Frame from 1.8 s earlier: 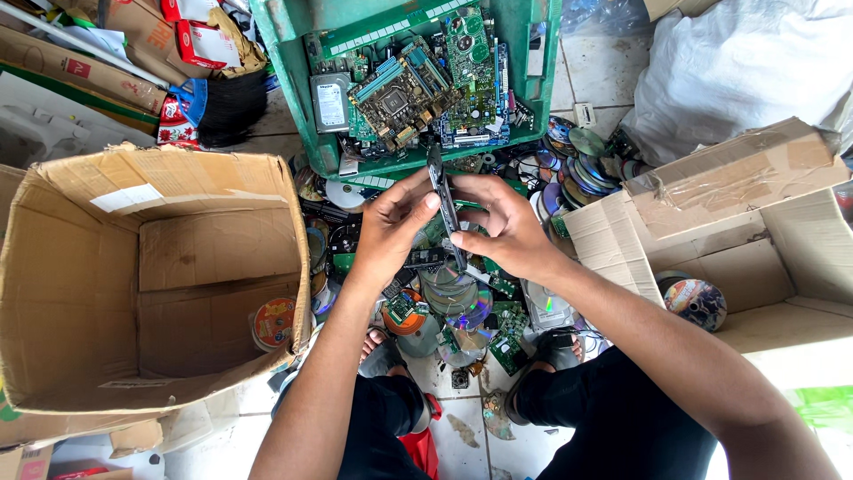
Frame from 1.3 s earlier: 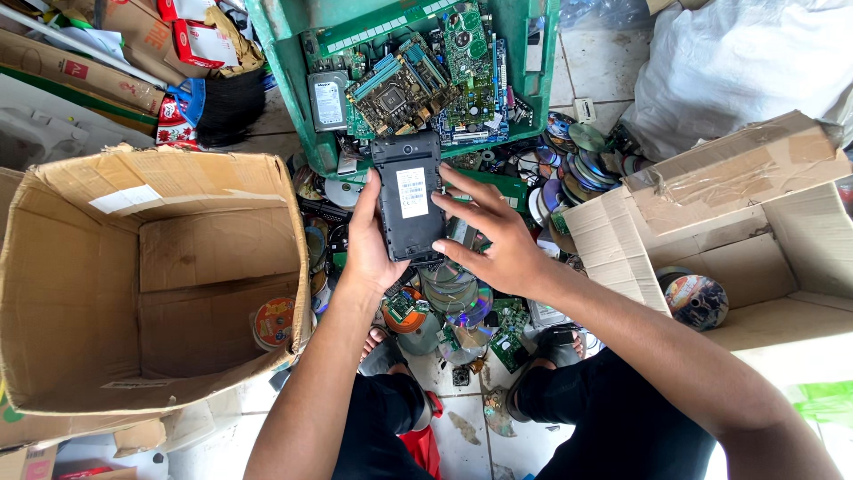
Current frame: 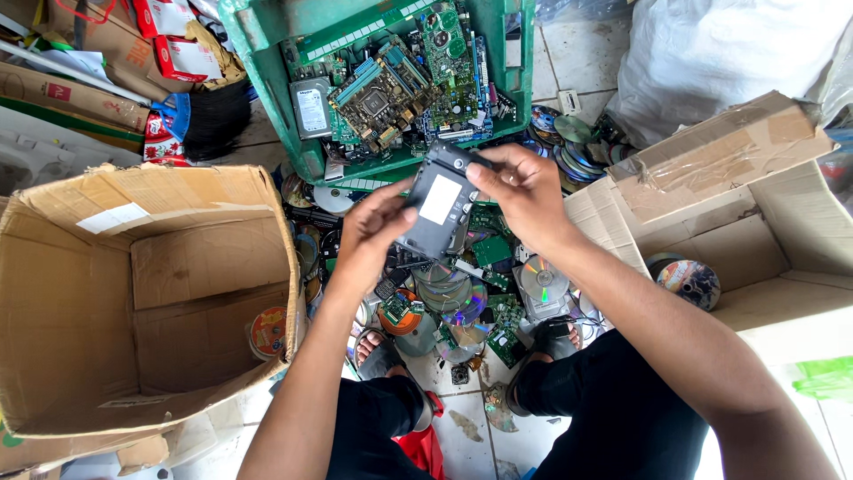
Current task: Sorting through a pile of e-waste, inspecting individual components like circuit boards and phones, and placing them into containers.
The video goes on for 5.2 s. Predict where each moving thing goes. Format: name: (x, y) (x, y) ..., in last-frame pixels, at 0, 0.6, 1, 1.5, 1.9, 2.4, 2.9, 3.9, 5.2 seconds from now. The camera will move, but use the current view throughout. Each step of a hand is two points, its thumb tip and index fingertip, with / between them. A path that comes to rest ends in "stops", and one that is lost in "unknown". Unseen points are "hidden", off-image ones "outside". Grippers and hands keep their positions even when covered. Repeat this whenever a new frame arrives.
black smartphone with white label: (439, 201) (434, 205) (433, 200) (435, 202) (434, 203) (437, 214) (428, 229) (428, 121) hidden
left hand: (419, 212)/(417, 179) (454, 243)/(412, 175) (452, 238)/(403, 170) (459, 243)/(425, 181) (461, 242)/(421, 179) (437, 228)/(442, 208) (420, 220)/(458, 238) (468, 365)/(458, 341) (520, 389)/(513, 383)
right hand: (468, 171)/(469, 162) (463, 179)/(468, 173) (463, 174)/(464, 165) (461, 185)/(468, 170) (462, 181)/(467, 167) (457, 180)/(456, 160) (463, 187)/(461, 181) (460, 134)/(463, 136) (429, 269)/(418, 249)

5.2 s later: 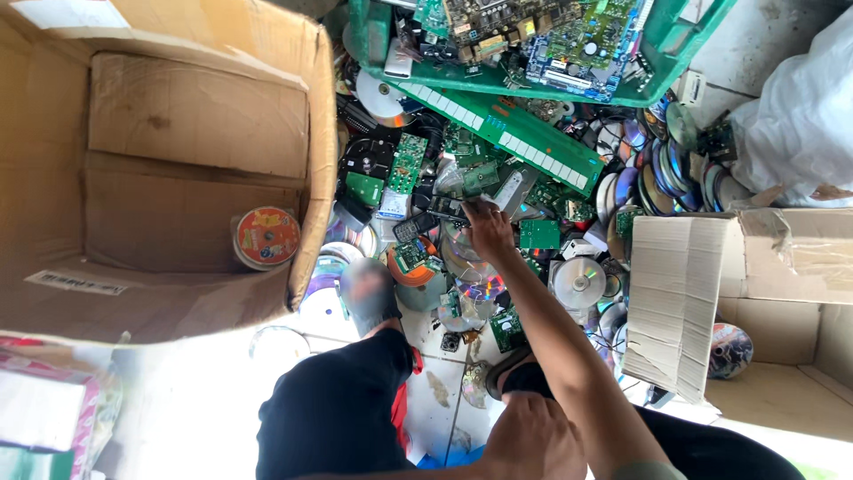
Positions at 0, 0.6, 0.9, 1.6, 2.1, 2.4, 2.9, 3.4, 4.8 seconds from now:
black rectangular keypad phone: (450, 209) (546, 271) hidden hidden hidden hidden hidden hidden hidden
left hand: (562, 437)/(550, 421) (476, 301)/(488, 277) (540, 281)/(538, 237) (585, 291)/(608, 270) (584, 285)/(602, 262) (580, 282)/(599, 262) (578, 285)/(596, 262) (588, 282)/(603, 258) (579, 270)/(608, 232)
right hand: (466, 226)/(462, 200) (517, 217)/(524, 219) (600, 240)/(599, 243) (627, 290)/(616, 277) (617, 289)/(616, 275) (617, 287)/(614, 273) (615, 293)/(609, 271) (610, 276)/(607, 259) (604, 277)/(606, 244)

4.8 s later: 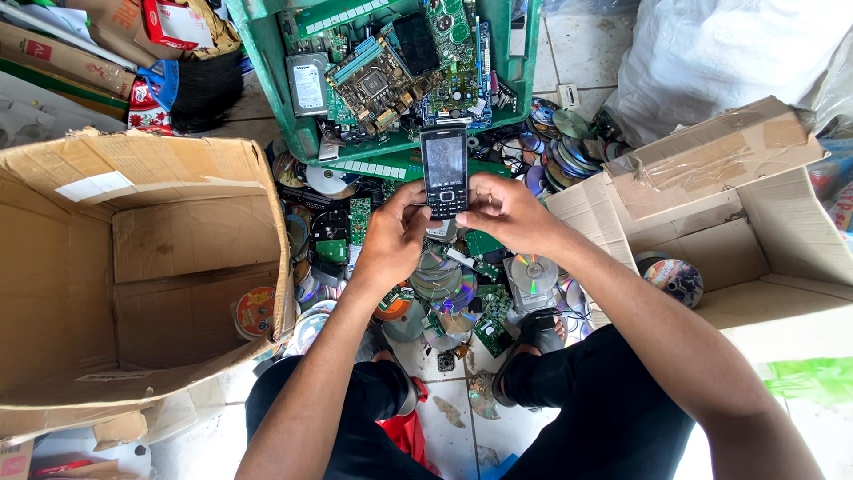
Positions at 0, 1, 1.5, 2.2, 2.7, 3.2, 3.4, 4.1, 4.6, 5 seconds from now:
black rectangular keypad phone: (445, 173) (424, 174) (448, 181) (452, 179) (468, 201) (459, 192) (451, 197) (443, 215) (420, 127) (415, 126)
left hand: (426, 214)/(434, 185) (413, 184)/(435, 186) (434, 198)/(445, 181) (435, 198)/(445, 183) (454, 206)/(465, 193) (436, 198)/(444, 194) (417, 183)/(435, 184) (414, 254)/(409, 223) (445, 332)/(442, 298) (438, 326)/(439, 316)
right hand: (458, 219)/(451, 198) (452, 207)/(446, 177) (461, 200)/(461, 180) (462, 191)/(460, 177) (479, 164)/(476, 172) (479, 176)/(476, 168) (463, 199)/(466, 187) (466, 204)/(466, 209) (438, 129)/(432, 137) (416, 139)/(427, 148)

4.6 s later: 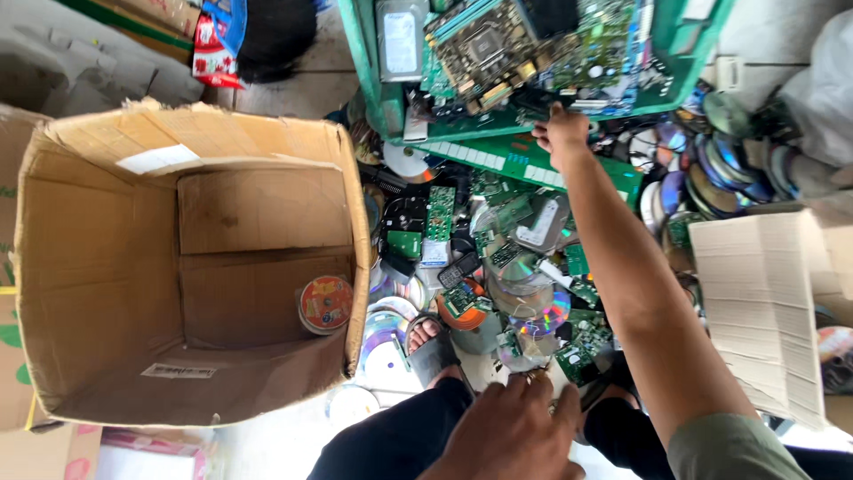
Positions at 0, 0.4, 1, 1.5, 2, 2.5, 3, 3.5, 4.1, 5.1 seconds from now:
rounded grey keypad phone: (460, 268) (460, 268) (452, 271) (466, 251) (712, 376) (756, 398) (777, 380) (806, 410) (788, 399) outside
left hand: (570, 439)/(568, 386) (556, 419)/(559, 408) (563, 428)/(558, 427) (476, 310)/(483, 284) (574, 264)/(576, 236) (590, 256)/(593, 233) (585, 252)/(588, 220) (586, 256)/(590, 228) (603, 258)/(574, 200) (579, 243)/(577, 212)
right hand: (556, 107)/(545, 117) (521, 116)/(532, 128) (462, 273)/(453, 254) (479, 249)/(476, 225) (609, 205)/(626, 175) (614, 290)/(604, 274) (605, 274)/(594, 263) (607, 281)/(600, 273) (585, 277)/(599, 243) (604, 282)/(607, 236)

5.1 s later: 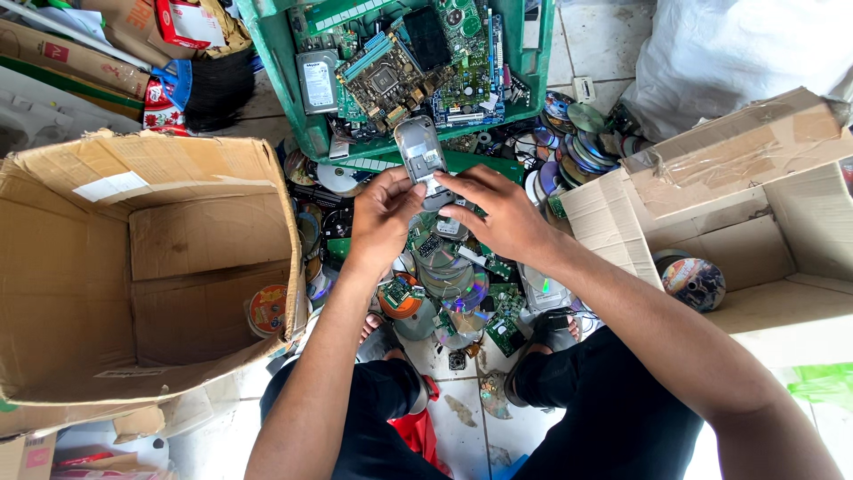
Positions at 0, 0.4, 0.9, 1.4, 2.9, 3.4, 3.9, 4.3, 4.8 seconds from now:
rounded grey keypad phone: (425, 163) (443, 189) (438, 211) (458, 207) hidden hidden hidden hidden hidden
black power adapter with cable: (333, 264) (333, 264) (333, 264) (333, 264) (333, 264) (333, 265) (353, 214) (411, 168) (517, 120)
left hand: (427, 185)/(424, 167) (426, 200)/(432, 183) (422, 245)/(436, 194) (421, 237)/(415, 224) unknown
right hand: (445, 207)/(434, 171) (461, 182)/(464, 154) (461, 220)/(450, 200) (482, 211)/(479, 189) (416, 181)/(411, 183) (336, 289)/(348, 268) (372, 222)/(374, 224) (443, 167)/(441, 167) (590, 119)/(545, 122)

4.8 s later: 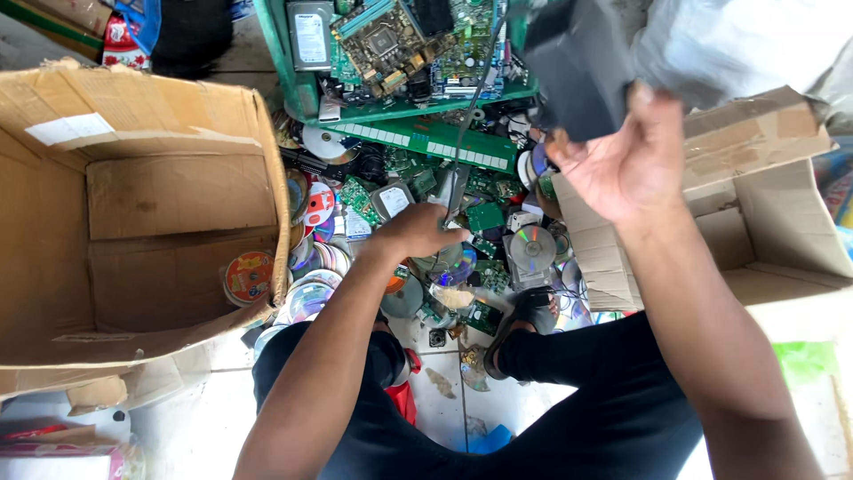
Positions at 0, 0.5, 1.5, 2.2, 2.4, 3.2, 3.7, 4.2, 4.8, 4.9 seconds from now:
black power adapter with cable: (580, 69) (692, 43) outside (482, 125) (468, 131) (538, 107) (602, 82) (522, 152) (513, 142) (493, 157)
left hand: (463, 230)/(439, 207) (506, 213)/(453, 154) (465, 213)/(451, 226) (449, 121)/(448, 122) (446, 135)/(438, 118) (498, 175)/(482, 132) (421, 135)/(440, 142) (463, 147)/(478, 148) (438, 134)/(462, 151) (453, 133)/(467, 159)
right hand: (643, 79)/(591, 80) outside outside (514, 148)/(501, 136) (516, 145)/(504, 128) (527, 114)/(516, 110) (595, 86)/(569, 106) (527, 147)/(514, 172) (497, 143)/(496, 146) (477, 157)/(477, 157)

